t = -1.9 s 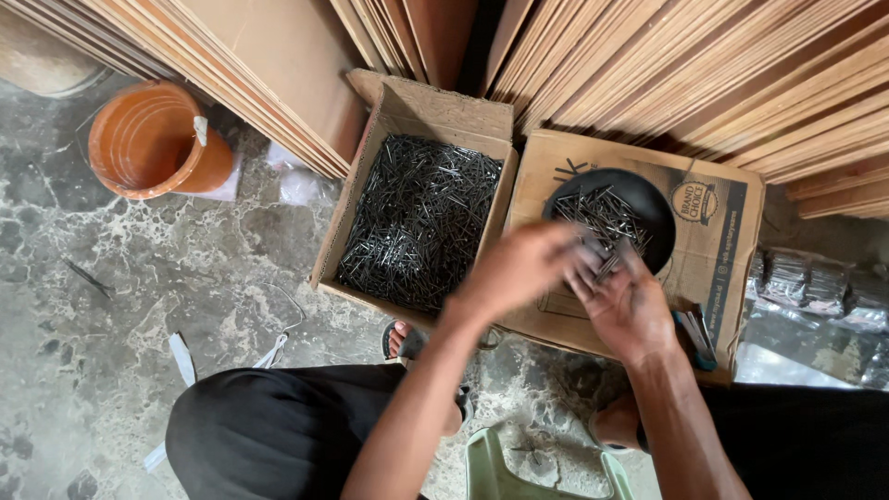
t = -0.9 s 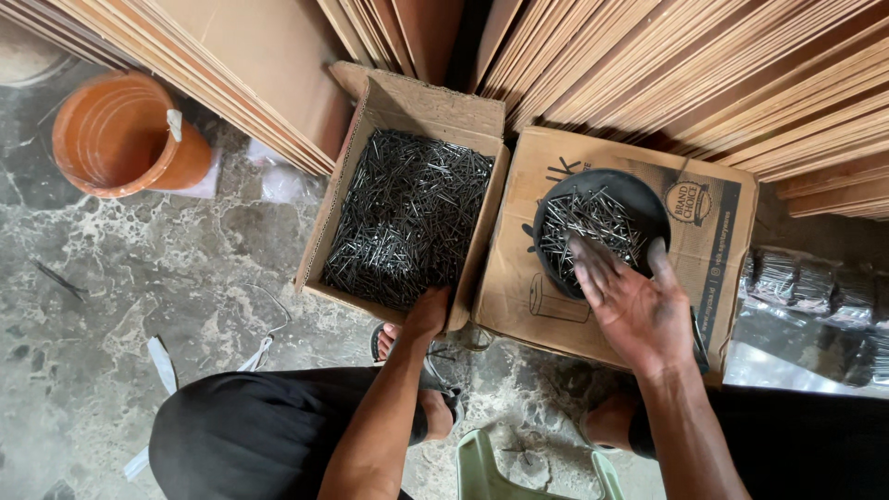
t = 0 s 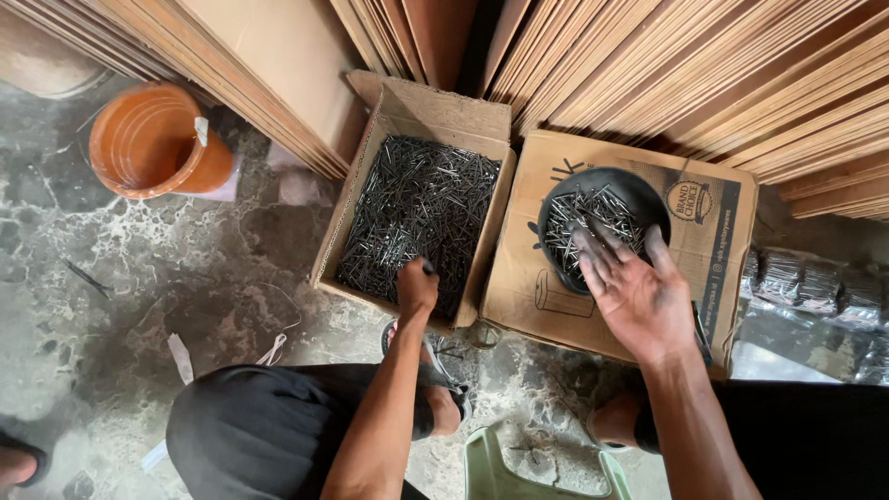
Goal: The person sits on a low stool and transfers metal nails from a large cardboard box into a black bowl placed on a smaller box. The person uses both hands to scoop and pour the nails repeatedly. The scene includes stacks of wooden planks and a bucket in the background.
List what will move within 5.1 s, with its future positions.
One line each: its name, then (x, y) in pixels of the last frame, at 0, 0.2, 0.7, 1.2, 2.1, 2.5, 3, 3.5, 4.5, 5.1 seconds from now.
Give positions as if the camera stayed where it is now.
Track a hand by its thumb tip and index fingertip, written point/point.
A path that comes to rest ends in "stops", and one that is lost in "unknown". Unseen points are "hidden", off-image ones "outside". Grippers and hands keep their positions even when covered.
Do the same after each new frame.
handful of metal nails: (421, 265) (423, 242) (590, 262) hidden hidden hidden hidden hidden hidden hidden
left hand: (434, 278)/(436, 275) (442, 252)/(441, 247) (577, 270)/(600, 257) (471, 247)/(470, 242) (433, 306)/(443, 299) (432, 295)/(439, 284) (444, 293)/(445, 291) (446, 304)/(443, 300) (534, 236)/(527, 215) (530, 233)/(532, 223)
right hand: (661, 227)/(594, 223) (629, 234)/(583, 232) (604, 250)/(587, 259) (640, 237)/(624, 234) (626, 239)/(599, 224) (616, 234)/(594, 220) (616, 241)/(592, 223) (624, 244)/(597, 226) (582, 252)/(548, 256) (664, 237)/(616, 234)

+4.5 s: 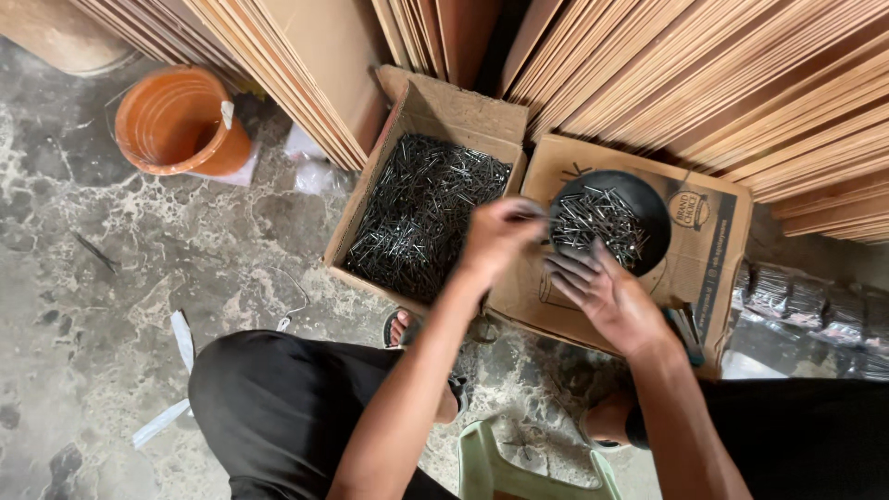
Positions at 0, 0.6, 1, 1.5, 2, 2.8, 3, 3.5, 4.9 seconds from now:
handful of metal nails: hidden hidden hidden hidden hidden (420, 281) (419, 268) (592, 237) hidden
left hand: (551, 226)/(546, 207) (548, 223)/(549, 215) (449, 273)/(451, 269) (444, 296)/(446, 293) (447, 304)/(449, 298) (433, 292)/(434, 288) (434, 277)/(439, 275) (584, 235)/(592, 227) (447, 310)/(446, 312)
right hand: (598, 240)/(563, 247) (673, 231)/(628, 229) (630, 253)/(614, 249) (616, 250)/(600, 239) (618, 241)/(599, 236) (611, 241)/(590, 235) (605, 242)/(584, 235) (619, 227)/(577, 237) (656, 229)/(604, 232)

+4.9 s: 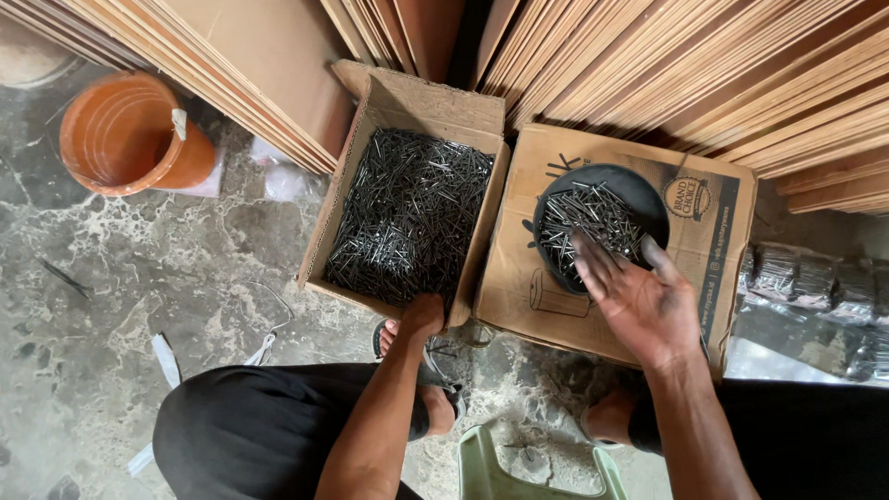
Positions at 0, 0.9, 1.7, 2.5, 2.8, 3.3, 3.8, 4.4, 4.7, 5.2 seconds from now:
handful of metal nails: hidden (415, 281) (548, 237) hidden hidden hidden hidden hidden hidden hidden
handful of metal nails: hidden hidden hidden hidden hidden hidden hidden (420, 276) (485, 238) (599, 264)
left hand: (437, 313)/(437, 314) (422, 298)/(429, 298) (554, 248)/(563, 229) (439, 290)/(442, 289) (439, 313)/(439, 311) (440, 310)/(438, 314) (440, 309)/(441, 308) (434, 292)/(432, 290) (494, 232)/(495, 229) (595, 278)/(606, 269)
right hand: (652, 240)/(594, 239) (632, 246)/(597, 231) (592, 240)/(549, 259) (640, 237)/(604, 233) (642, 240)/(608, 226) (632, 247)/(605, 227) (633, 249)/(603, 229) (631, 247)/(605, 228) (601, 253)/(571, 239) (626, 250)/(589, 271)

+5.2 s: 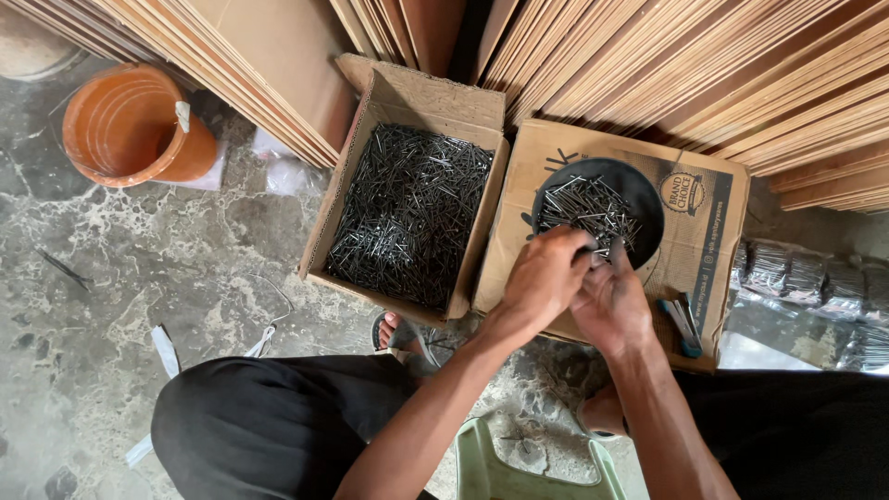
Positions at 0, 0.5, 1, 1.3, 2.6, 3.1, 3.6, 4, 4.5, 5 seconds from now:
handful of metal nails: hidden hidden hidden hidden (522, 221) (590, 248) hidden hidden hidden hidden
handful of metal nails: hidden hidden hidden hidden hidden hidden hidden hidden (430, 270) (412, 281)
left hand: (591, 266)/(601, 257) (465, 210)/(464, 207) (445, 283)/(438, 270) (448, 277)/(439, 265) (527, 218)/(523, 206) (582, 265)/(582, 259) (436, 271)/(433, 269) (454, 259)/(446, 262) (448, 271)/(445, 269) (424, 278)/(423, 278)
right hand: (621, 240)/(585, 260) (666, 222)/(610, 222) (657, 218)/(612, 210) (666, 221)/(621, 209) (569, 244)/(528, 257) (623, 236)/(586, 248) (648, 220)/(585, 229) (622, 226)/(582, 226) (617, 230)/(578, 231) (592, 232)/(562, 232)

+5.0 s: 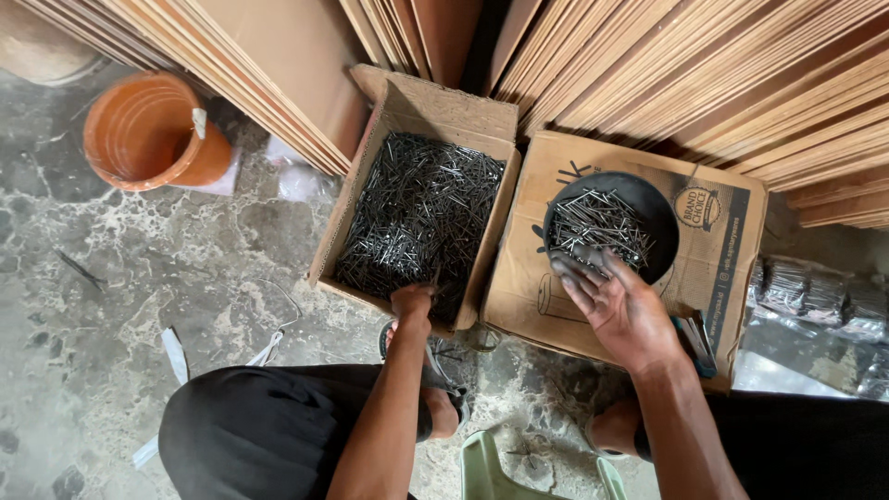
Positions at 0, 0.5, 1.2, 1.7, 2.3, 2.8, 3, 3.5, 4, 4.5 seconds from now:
handful of metal nails: (421, 289) (568, 236) hidden hidden hidden hidden hidden hidden hidden hidden
handful of metal nails: hidden hidden hidden hidden hidden hidden (448, 277) (474, 219) (596, 260) (609, 259)
left hand: (433, 287)/(431, 286) (569, 251)/(571, 242) (456, 249)/(458, 245) (460, 277)/(446, 253) (457, 273)/(457, 269) (466, 275)/(466, 275) (458, 274)/(459, 275) (476, 232)/(476, 221) (591, 296)/(601, 275) (587, 284)/(623, 222)
right hand: (605, 246)/(574, 245) (587, 252)/(553, 244) (636, 248)/(609, 245) (632, 250)/(600, 249) (617, 255)/(586, 251) (608, 260)/(578, 254) (610, 255)/(578, 251) (559, 273)/(531, 277) (606, 257)/(587, 266) (617, 251)/(598, 266)

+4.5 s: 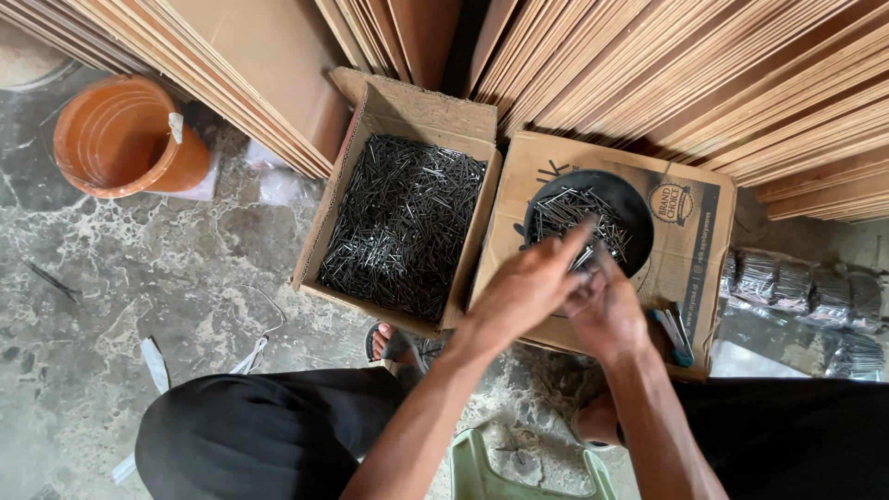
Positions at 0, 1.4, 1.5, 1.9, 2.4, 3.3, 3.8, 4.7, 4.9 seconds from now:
handful of metal nails: hidden hidden (422, 271) (404, 260) (560, 246) (578, 251) hidden hidden hidden
left hand: (569, 279)/(601, 218) (438, 282)/(438, 282) (432, 275)/(432, 272) (422, 260)/(424, 258) (564, 263)/(572, 248) (565, 261)/(569, 251) (432, 262)/(432, 255) (434, 293)/(435, 291) (425, 287)/(427, 283)
right hand: (597, 246)/(579, 261) (640, 228)/(586, 235) (623, 232)/(582, 237) (571, 257)/(555, 253) (588, 228)/(545, 240) (611, 236)/(570, 237) (622, 233)/(575, 235) (604, 246)/(571, 241) (595, 246)/(565, 239)

